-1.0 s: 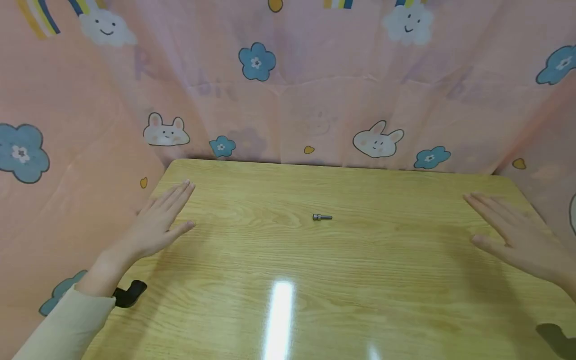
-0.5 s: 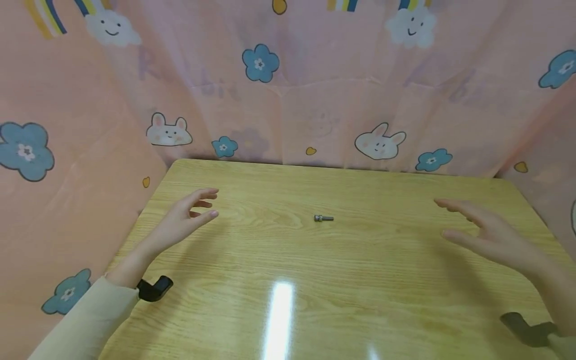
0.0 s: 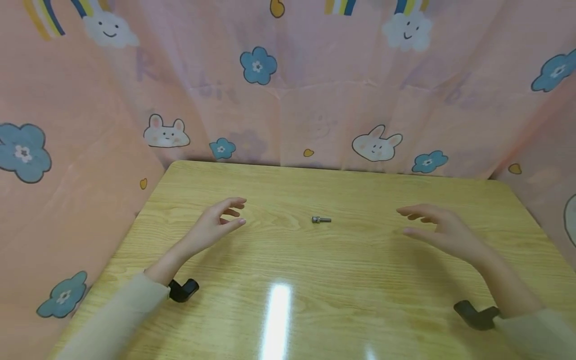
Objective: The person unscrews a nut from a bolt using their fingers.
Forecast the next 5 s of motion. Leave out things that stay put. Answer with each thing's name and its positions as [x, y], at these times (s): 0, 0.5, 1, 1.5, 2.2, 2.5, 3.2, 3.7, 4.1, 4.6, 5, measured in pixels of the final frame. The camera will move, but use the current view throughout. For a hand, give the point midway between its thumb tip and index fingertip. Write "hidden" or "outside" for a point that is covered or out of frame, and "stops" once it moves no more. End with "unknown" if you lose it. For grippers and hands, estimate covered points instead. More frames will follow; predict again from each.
left hand: [255, 210] [275, 217] [287, 218] [301, 218] [319, 217] [322, 218] [323, 221] [325, 219] [328, 217] [333, 218] [332, 220]
right hand: [407, 219] [382, 219] [366, 219] [350, 217] [333, 216] [330, 218] [324, 221] [325, 220] [330, 209] [333, 214] [331, 215]

